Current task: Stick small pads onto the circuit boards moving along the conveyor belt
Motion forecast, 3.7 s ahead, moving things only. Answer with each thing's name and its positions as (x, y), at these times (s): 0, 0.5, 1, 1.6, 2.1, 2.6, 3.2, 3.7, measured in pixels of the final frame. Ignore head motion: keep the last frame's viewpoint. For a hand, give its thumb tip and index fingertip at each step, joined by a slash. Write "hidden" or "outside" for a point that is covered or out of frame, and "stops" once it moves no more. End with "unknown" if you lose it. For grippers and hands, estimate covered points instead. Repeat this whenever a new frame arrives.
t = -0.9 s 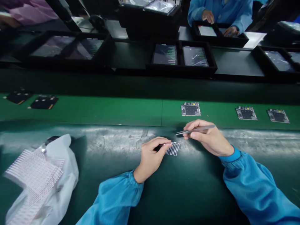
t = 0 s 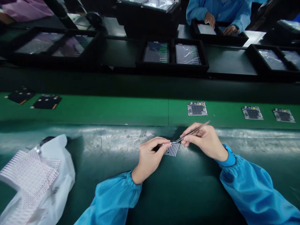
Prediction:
metal tweezers: (193, 131) (193, 131) (205, 119) (218, 99) (222, 100) (227, 102) (235, 102) (227, 108)
left hand: (170, 143)/(171, 144) (170, 143)/(171, 144) (168, 142)/(170, 144) (167, 142)/(168, 143) (166, 141)/(167, 142) (167, 141)/(166, 142) (167, 141)/(166, 141) (168, 141)/(166, 139)
right hand: (182, 138)/(184, 137) (181, 137)/(183, 137) (194, 121)/(196, 121) (207, 99)/(212, 100) (211, 100)/(214, 100) (216, 102)/(218, 103) (227, 101)/(229, 102) (231, 113)/(223, 106)

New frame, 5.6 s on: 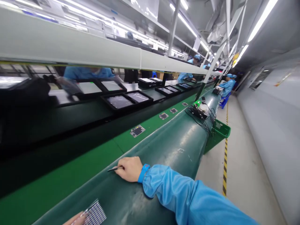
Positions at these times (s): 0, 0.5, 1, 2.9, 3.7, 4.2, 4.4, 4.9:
metal tweezers: (115, 168) (116, 171) (122, 173) hidden (120, 174) (123, 172) (124, 168) (123, 168)
right hand: (113, 171)/(119, 172) (114, 173)/(117, 172) (118, 176)/(123, 177) unknown

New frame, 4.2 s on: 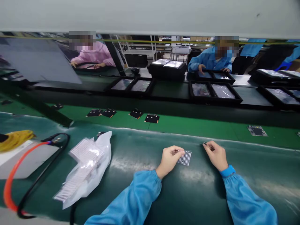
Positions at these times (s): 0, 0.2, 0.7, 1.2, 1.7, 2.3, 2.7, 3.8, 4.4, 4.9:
sheet of small adhesive pads: (185, 158) (185, 157) (177, 157) (177, 159) (177, 158) (174, 157) (174, 157) (187, 149) stops
metal tweezers: (208, 146) (211, 144) (209, 144) (187, 133) (174, 119) (154, 117) (171, 106) (202, 136) (200, 136) (201, 134)
circuit board with black back: (152, 119) (152, 119) (152, 119) (152, 119) (166, 120) (192, 125) stops
circuit board with black back: (136, 114) (136, 114) (136, 114) (136, 114) (136, 114) (144, 112) (162, 111) (180, 117) stops
left hand: (186, 152)/(184, 152) (185, 151)/(184, 151) (178, 152)/(177, 151) (177, 153)/(177, 153) (175, 154)/(176, 153) (172, 153)/(173, 153) (172, 152)/(172, 152) (185, 144)/(186, 145) stops
right hand: (204, 144)/(206, 149) (206, 143)/(208, 148) (208, 144)/(206, 144) (185, 133)/(184, 135) (172, 123)/(171, 115) (151, 122)/(155, 114) (164, 115)/(164, 105) (192, 140)/(194, 141) (191, 140)/(193, 141) (193, 136)/(195, 138)

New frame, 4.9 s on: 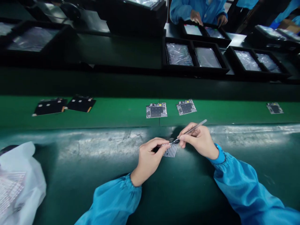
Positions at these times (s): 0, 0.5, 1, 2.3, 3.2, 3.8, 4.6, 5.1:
sheet of small adhesive pads: (170, 150) (170, 150) (169, 149) (169, 149) (168, 148) (168, 148) (192, 143) (199, 157)
metal tweezers: (190, 131) (197, 96) (199, 96) (209, 97) (214, 95) (220, 98) (244, 99) (215, 129)
left hand: (168, 145)/(169, 146) (166, 145)/(167, 146) (165, 144)/(167, 145) (164, 144)/(165, 144) (164, 143)/(163, 143) (164, 143)/(162, 143) (189, 137)/(189, 138) (196, 150)/(199, 151)
right hand: (179, 136)/(182, 136) (185, 100)/(190, 99) (187, 100)/(192, 99) (198, 100)/(202, 100) (201, 99)/(206, 101) (207, 99)/(211, 101) (232, 97)/(232, 101) (205, 132)/(207, 133)

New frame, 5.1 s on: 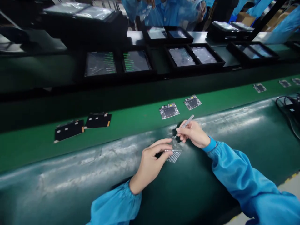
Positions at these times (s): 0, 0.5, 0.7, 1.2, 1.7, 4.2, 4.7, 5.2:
sheet of small adhesive pads: (173, 156) (171, 152) (171, 152) (175, 152) (175, 149) hidden hidden (158, 146)
metal tweezers: (185, 126) (181, 131) (183, 130) (186, 128) (190, 132) (219, 90) (208, 97) (226, 91)
right hand: (175, 132)/(180, 131) (170, 138)/(176, 137) (170, 138)/(177, 137) (173, 138)/(178, 137) (179, 137)/(182, 138) (209, 93)/(213, 93) (212, 98)/(208, 95) (218, 90)/(212, 98)

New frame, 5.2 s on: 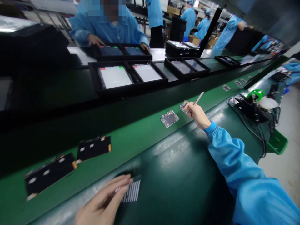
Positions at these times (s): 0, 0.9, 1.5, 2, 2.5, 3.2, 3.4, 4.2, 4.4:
sheet of small adhesive pads: (132, 191) (144, 181) (144, 180) (153, 169) (155, 167) (156, 166) (155, 167) (126, 199) (119, 204)
metal tweezers: (196, 103) (157, 155) (155, 155) (193, 103) (194, 100) (197, 100) (189, 108) (164, 117) (174, 110)
circuit board with black back: (94, 148) (94, 148) (94, 148) (94, 148) (94, 148) (94, 148) (94, 148) (152, 123) (157, 125)
left hand: (133, 179)/(135, 178) (143, 171)/(146, 172) (144, 170)/(147, 170) (149, 163)/(149, 163) (152, 161)/(149, 163) (154, 161)/(150, 162) (153, 161)/(150, 162) (120, 196)/(120, 192) (113, 202)/(114, 198)
right hand: (189, 103)/(186, 111) (140, 173)/(146, 170) (138, 171)/(146, 170) (183, 106)/(188, 105) (184, 104)/(188, 104) (192, 103)/(190, 104) (192, 108)/(187, 106) (164, 125)/(161, 116) (167, 120)/(166, 111)

